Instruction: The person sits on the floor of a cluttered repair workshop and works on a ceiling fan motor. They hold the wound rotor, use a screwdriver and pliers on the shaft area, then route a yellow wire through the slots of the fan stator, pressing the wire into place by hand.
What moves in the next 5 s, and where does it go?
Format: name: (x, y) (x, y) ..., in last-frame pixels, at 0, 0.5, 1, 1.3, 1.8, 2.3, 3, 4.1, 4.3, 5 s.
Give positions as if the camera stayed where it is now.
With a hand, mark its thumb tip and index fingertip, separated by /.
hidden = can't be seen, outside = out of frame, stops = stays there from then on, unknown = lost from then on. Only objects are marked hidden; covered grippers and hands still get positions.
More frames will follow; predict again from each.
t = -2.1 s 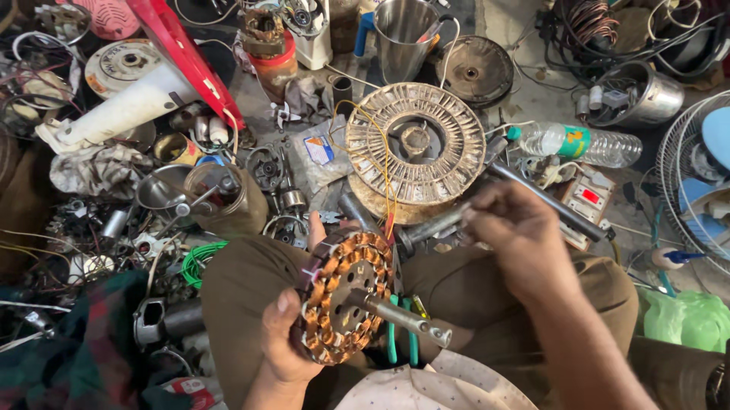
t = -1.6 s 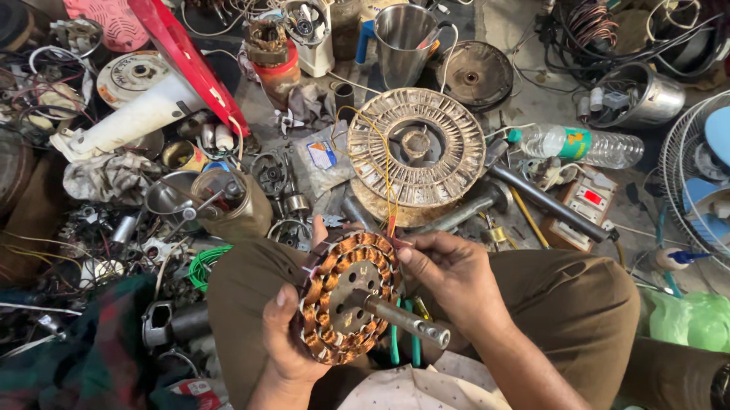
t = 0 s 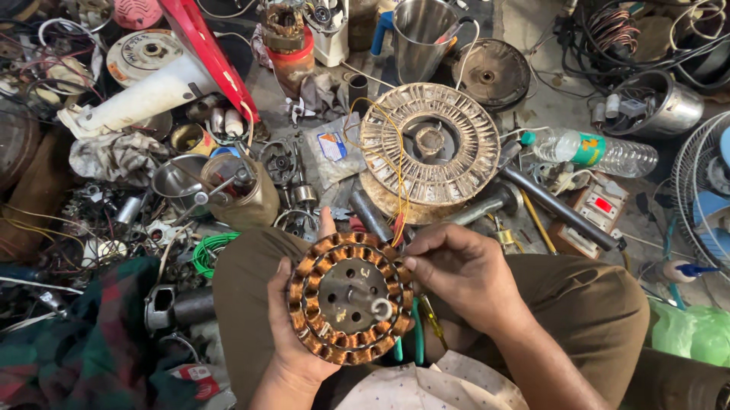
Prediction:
copper-wound fan motor core with shaft: (349, 297) (349, 294) (354, 301) (353, 303) (358, 305) (341, 267) (343, 271) (332, 268) stops
yellow-handled screwdriver: (432, 319) (432, 319) (432, 319) (432, 319) (432, 319) (432, 319) (432, 319) (469, 287) (455, 280) (428, 267)
small pale wedge strip: (401, 259) (434, 251) (435, 248) (436, 246) hidden hidden hidden hidden hidden hidden
left hand: (279, 257)/(333, 211) (282, 268)/(331, 234) (295, 286)/(331, 280) (301, 303)/(348, 266) (305, 291)/(353, 269) (282, 239)/(327, 210) (286, 239)/(329, 210) (274, 237)/(331, 212) (274, 239)/(328, 213) (277, 240)/(326, 216)
right hand: (413, 262)/(413, 251) (445, 254)/(452, 245) (438, 246)/(448, 231) (450, 254)/(443, 240) (425, 261)/(421, 257) (494, 275)/(494, 259) (479, 298)/(486, 288) (454, 308)/(454, 301) (440, 291)/(441, 283) (401, 281)/(400, 276)

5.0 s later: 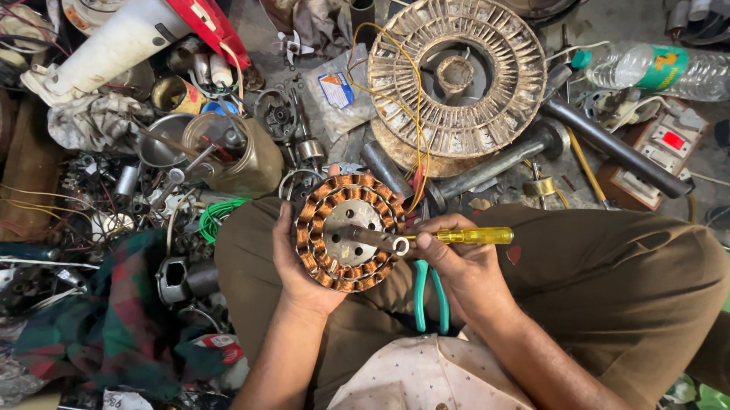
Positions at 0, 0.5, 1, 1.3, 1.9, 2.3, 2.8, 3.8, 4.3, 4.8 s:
yellow-handled screwdriver: (463, 236) (463, 239) (474, 237) (465, 242) (471, 265) (457, 272) (456, 276) (414, 270) (394, 268) (506, 226)
right hand: (426, 240)/(426, 234) (428, 241)/(427, 236) (433, 240)/(431, 227) (430, 242)/(419, 225) (437, 266)/(425, 254) (427, 274)/(415, 262) (423, 270)/(417, 244) (405, 279)/(378, 231) (413, 273)/(385, 224) (489, 217)/(455, 223)

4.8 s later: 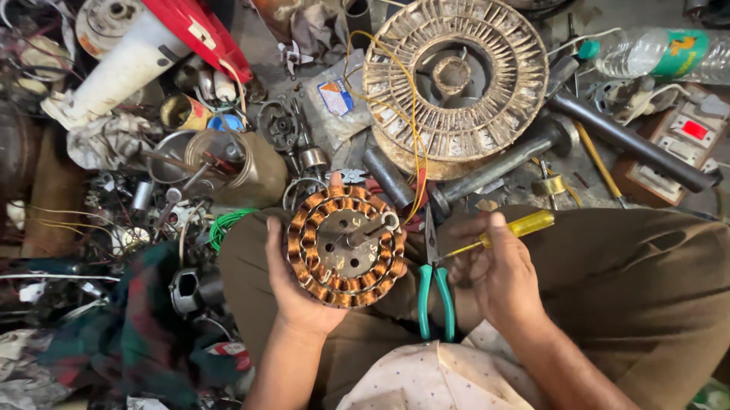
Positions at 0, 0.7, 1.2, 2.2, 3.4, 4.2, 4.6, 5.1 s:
copper-wound fan motor core with shaft: (344, 246) (365, 270) (370, 274) (361, 279) (351, 287) (355, 289) (354, 293) (350, 288)
yellow-handled screwdriver: (511, 231) (475, 235) (469, 222) (418, 282) (444, 316) (447, 264) (420, 282) (454, 256)
left hand: (271, 218)/(341, 181) (287, 222)/(364, 183) (299, 225)/(361, 185) (298, 239)/(360, 231) (274, 244)/(348, 229) (281, 247)/(349, 238) (285, 252)/(345, 243) (281, 250)/(340, 239)
right hand: (496, 220)/(461, 227) (431, 241)/(435, 237) (431, 237)/(429, 231) (415, 281)/(403, 265) (425, 297)/(418, 257) (426, 271)/(428, 262) (422, 297)/(410, 269) (434, 267)/(433, 253)

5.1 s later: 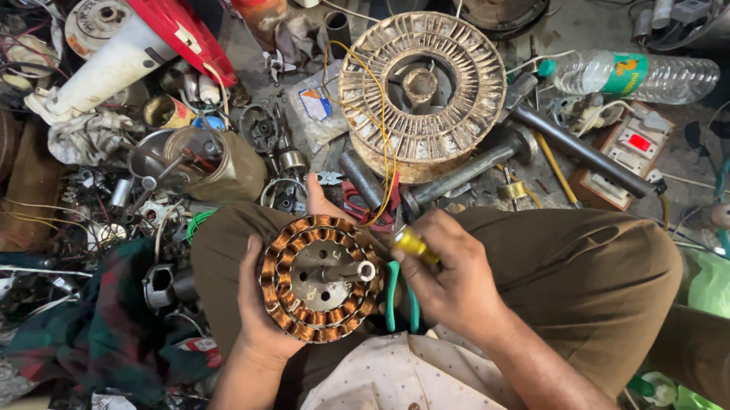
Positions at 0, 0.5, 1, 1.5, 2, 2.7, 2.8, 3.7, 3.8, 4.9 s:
copper-wound fan motor core with shaft: (321, 278) (324, 281) (323, 279) (316, 276) (323, 266) (345, 278) (344, 274) (354, 272) stops
yellow-handled screwdriver: (416, 247) (371, 263) (383, 258) (496, 219) (459, 250) stops
left hand: (254, 240)/(313, 232) (260, 241)/(320, 233) (258, 240)/(320, 233) (256, 234)/(338, 218) (248, 227)/(314, 181) (272, 230)/(325, 182) (273, 229)/(327, 181) (288, 229)/(330, 181) (286, 232)/(331, 183) (284, 235)/(333, 185)
right hand: (397, 257)/(397, 243) (379, 283)/(375, 255) (382, 279)/(372, 246) (487, 217)/(464, 220) (417, 255)/(421, 252) (423, 257)/(431, 257) (421, 256)/(428, 257) (421, 251)/(428, 253) (419, 252)/(425, 252) (421, 261)/(429, 261)

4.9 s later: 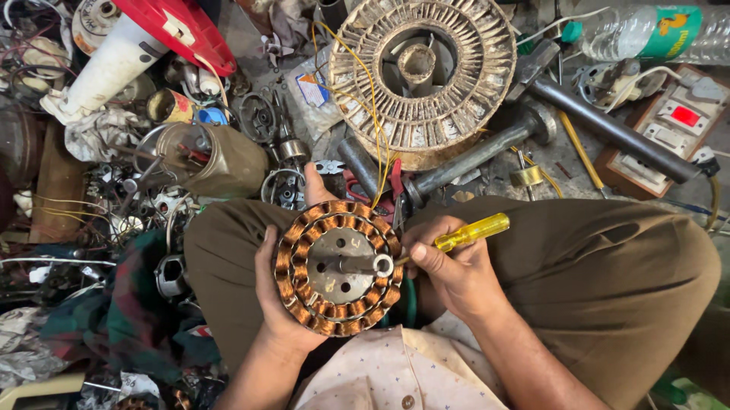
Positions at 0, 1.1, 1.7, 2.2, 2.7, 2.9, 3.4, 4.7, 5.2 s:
copper-wound fan motor core with shaft: (339, 268) (341, 264) (345, 269) (349, 279) stops
yellow-handled screwdriver: (463, 236) (462, 236) (471, 240) (494, 242) (486, 244) (479, 244) stops
left hand: (264, 228)/(319, 174) (273, 222)/(318, 171) (277, 228)/(320, 181) (270, 242)/(334, 228) (270, 237)/(338, 228) (275, 238)/(341, 229) (274, 239)/(335, 231) (277, 236)/(356, 221) (278, 230)/(362, 212)
right hand: (418, 251)/(427, 251) (419, 245)/(428, 245) (422, 251)/(432, 252) (446, 246)/(452, 247) (429, 250)/(439, 250) (425, 251)/(432, 249) (423, 253)/(431, 252) (425, 255)/(433, 255) (426, 255)/(435, 257)

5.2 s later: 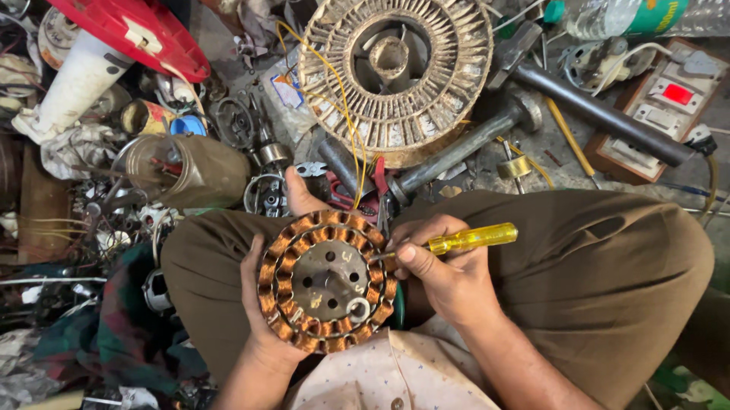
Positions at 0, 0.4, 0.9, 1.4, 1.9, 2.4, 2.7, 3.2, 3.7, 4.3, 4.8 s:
copper-wound fan motor core with shaft: (326, 280) (328, 280) (326, 282) (328, 282) (318, 276) (317, 278) (317, 276) (335, 226) (401, 81) (390, 50) (397, 42)
yellow-handled screwdriver: (461, 240) (462, 241) (461, 243) (459, 244) (462, 249) (455, 251) (452, 248) (442, 261) (436, 43) outside (511, 105)
left hand: (251, 236)/(339, 211) (251, 235)/(341, 211) (253, 240)/(331, 218) (255, 239)/(335, 221) (242, 235)/(304, 188) (242, 235)/(317, 196) (239, 241)/(297, 184) (254, 199)/(311, 165) (308, 65)/(340, 65) (344, 78)/(327, 79) (367, 96)/(330, 79)
right hand: (406, 251)/(416, 252) (406, 251)/(415, 252) (404, 253)/(413, 253) (403, 253)/(412, 254) (406, 263)/(419, 262) (393, 268)/(407, 265) (393, 265)/(406, 265) (408, 251)/(403, 217) (412, 55)/(438, 53) (395, 11)/(421, 4) (499, 134)/(502, 146)

